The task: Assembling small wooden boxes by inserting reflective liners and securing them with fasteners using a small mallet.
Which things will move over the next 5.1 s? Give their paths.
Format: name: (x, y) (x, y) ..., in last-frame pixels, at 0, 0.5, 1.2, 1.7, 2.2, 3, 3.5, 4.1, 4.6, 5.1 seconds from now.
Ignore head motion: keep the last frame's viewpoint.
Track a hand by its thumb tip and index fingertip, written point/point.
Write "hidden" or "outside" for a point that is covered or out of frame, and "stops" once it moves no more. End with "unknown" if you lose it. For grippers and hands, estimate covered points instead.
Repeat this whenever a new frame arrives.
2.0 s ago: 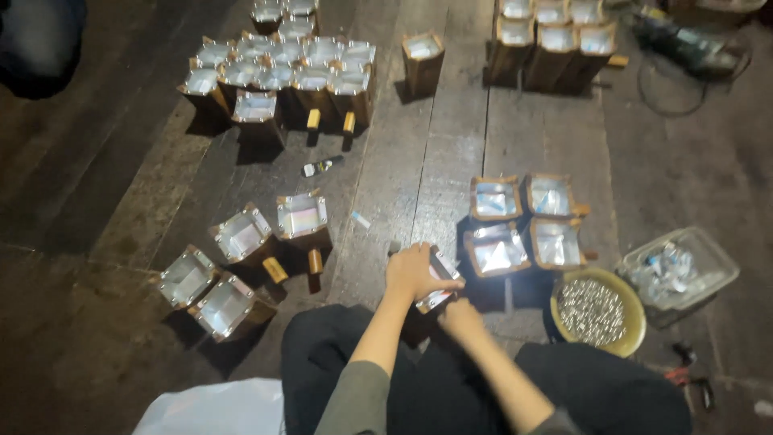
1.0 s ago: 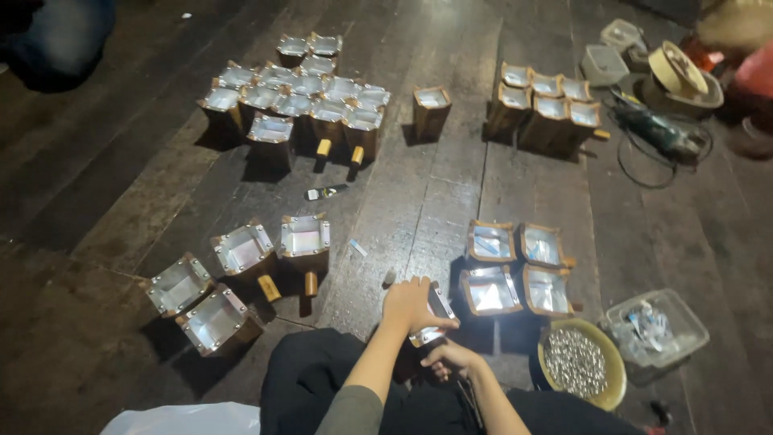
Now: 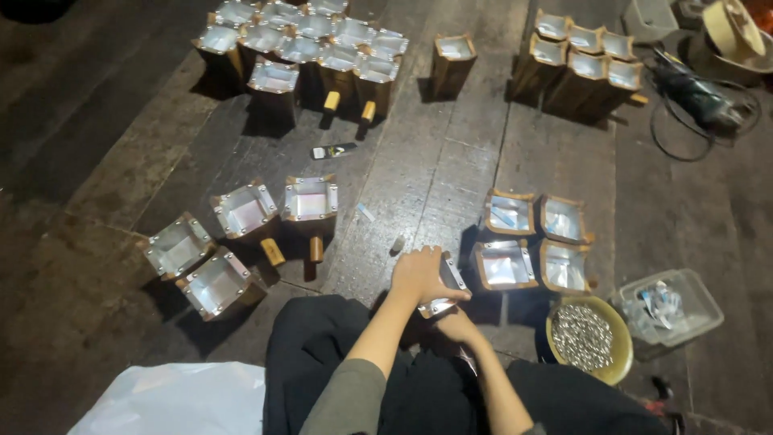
right hand: (433, 325)/(432, 307) (446, 326)/(453, 328) (435, 335)/(435, 317) (438, 323)/(443, 318) (440, 328)/(446, 330) (427, 327)/(431, 320) (437, 329)/(432, 311) (429, 328)/(431, 322) (437, 328)/(441, 328) (438, 327)/(443, 330)

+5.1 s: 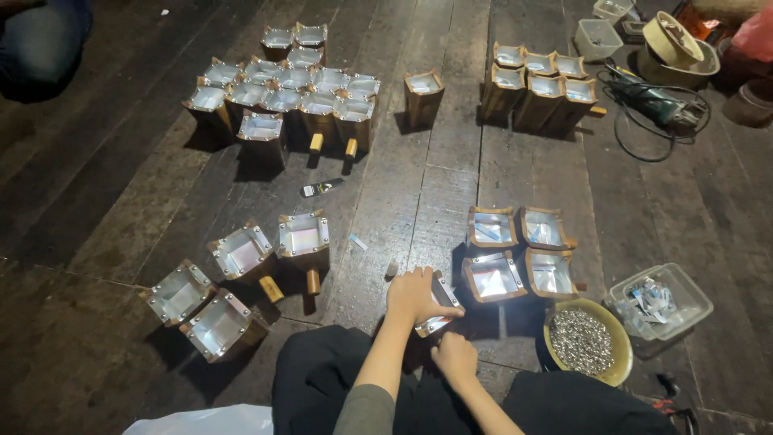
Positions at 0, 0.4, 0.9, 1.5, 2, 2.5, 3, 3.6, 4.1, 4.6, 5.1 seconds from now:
wooden box with metal liner and handle: (434, 307) (434, 306) (429, 307) (428, 315) (430, 320) (428, 319) (429, 318) (428, 317) (426, 318) stops
right hand: (441, 347)/(447, 350) (434, 352)/(428, 332) (434, 357)/(441, 342) (432, 359)/(432, 350) (435, 360)/(441, 345) (427, 358)/(443, 353) (435, 362)/(440, 355) (434, 355)/(439, 351) (428, 363)/(429, 356) (421, 358)/(425, 355) (425, 353)/(424, 356)

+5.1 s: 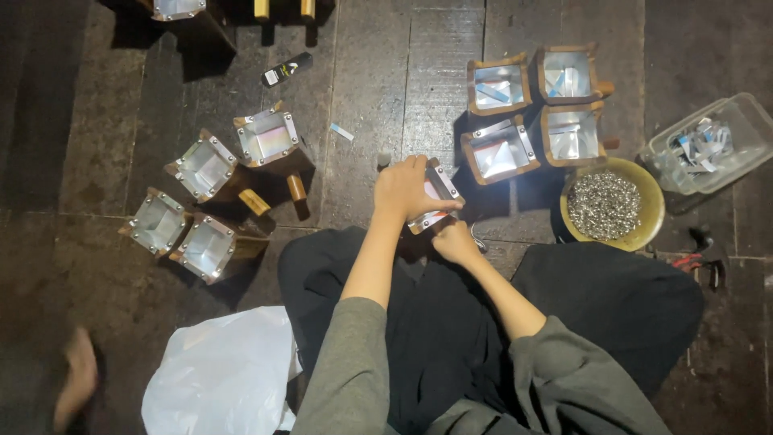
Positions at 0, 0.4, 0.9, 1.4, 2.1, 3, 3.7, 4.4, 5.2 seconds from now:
wooden box with metal liner and handle: (432, 199) (440, 196) (420, 210) (103, 326) (141, 281) stops
white plastic bag of wooden handles: (222, 372) (222, 372) (222, 372) (222, 372) (222, 372) outside (451, 285) (463, 244) (435, 225)
left hand: (462, 209)/(423, 168) (464, 209)/(424, 168) (433, 240)/(401, 182) (123, 359)/(18, 365) (168, 330)/(100, 311) (142, 418)/(125, 392) (427, 273)/(440, 260) (483, 188)/(495, 162) (397, 244)/(394, 216)
right hand: (437, 237)/(437, 241) (445, 232)/(447, 230) (448, 236)/(450, 211) (432, 237)/(432, 227) (435, 234)/(434, 228) (437, 247)/(438, 240) (498, 206)/(489, 202) (490, 242)/(478, 232) (504, 197)/(524, 184)

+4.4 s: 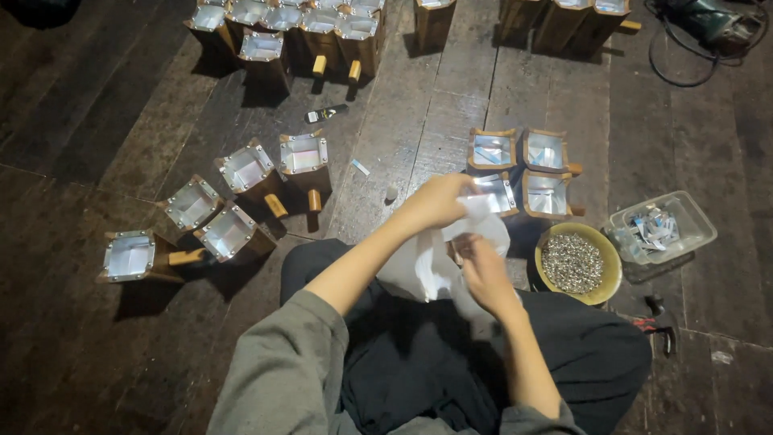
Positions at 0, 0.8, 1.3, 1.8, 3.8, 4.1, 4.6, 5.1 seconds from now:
wooden box with metal liner: (234, 236) (234, 236) (234, 236) (234, 236) (312, 263) (329, 251) (358, 253) (397, 251)
white plastic bag of wooden handles: (442, 256) (422, 256) (428, 259) (431, 262) (454, 259) stops
short wooden handle: hidden hidden hidden hidden hidden hidden (457, 265) (435, 268)
left hand: (464, 212)/(476, 194) (384, 269)/(386, 245) (384, 277)/(407, 238) (389, 280)/(403, 224) (345, 272)/(325, 260) (359, 263)/(343, 257) (347, 246)/(333, 245) (401, 236)/(387, 242)
right hand: (465, 258)/(456, 248) (484, 244)/(502, 237) (479, 271)/(484, 259) (482, 244)/(486, 254) (572, 240)/(577, 221) (460, 241)/(459, 232) (452, 283)/(464, 271) (436, 284)/(436, 255)

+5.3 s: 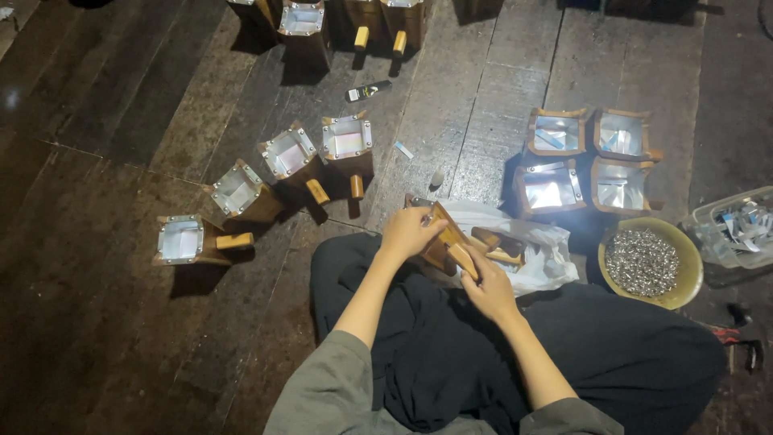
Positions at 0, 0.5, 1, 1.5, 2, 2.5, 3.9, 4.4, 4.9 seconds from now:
short wooden handle: (463, 260) (459, 266) (460, 265) (466, 273) (465, 275) (459, 270) (458, 272) (454, 273) (464, 285)
left hand: (445, 224)/(428, 228) (449, 232)/(438, 233) (453, 240)/(445, 234) (451, 243)/(443, 233) (452, 246)/(442, 237) (456, 247)/(445, 242) (462, 251)/(447, 248) (461, 248)/(446, 239) (458, 248)/(447, 241)
right hand: (465, 277)/(465, 246) (460, 284)/(463, 256) (459, 273)/(471, 258) (468, 262)/(460, 265) (469, 258)/(460, 273) (454, 275)/(461, 269) (457, 288)/(465, 274) (445, 290)/(470, 259) (455, 271)/(459, 284)

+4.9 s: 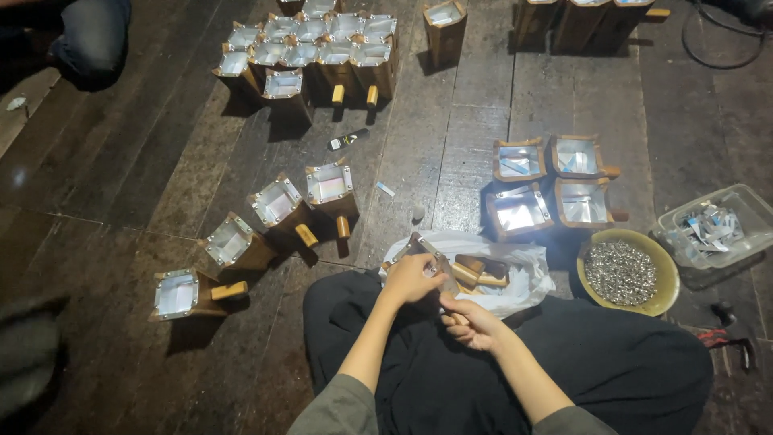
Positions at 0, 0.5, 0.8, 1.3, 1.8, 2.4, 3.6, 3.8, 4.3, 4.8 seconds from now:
wooden box with metal liner: (419, 266) (419, 267) (419, 268) (418, 266) (416, 264) (418, 266) (419, 263) (411, 264) (407, 255) (402, 259)
short wooden handle: (455, 314) (455, 315) (449, 303) (454, 311) (445, 305) (445, 307) (443, 304) (435, 300) (429, 291) (436, 296)
left hand: (443, 278)/(434, 273) (446, 283)/(435, 279) (447, 282)/(436, 278) (445, 279)/(434, 273) (445, 280)/(434, 276) (446, 283)/(435, 277) (449, 284)/(429, 275) (445, 283)/(426, 272) (442, 251)/(411, 214) (432, 241)/(408, 216)
right hand: (445, 302)/(451, 314) (447, 289)/(446, 306) (443, 308)/(457, 293) (450, 288)/(447, 302) (436, 311)/(450, 291) (441, 321)/(453, 304) (435, 309)/(445, 310) (432, 313)/(425, 308) (419, 302)/(434, 290) (423, 295)/(425, 302)

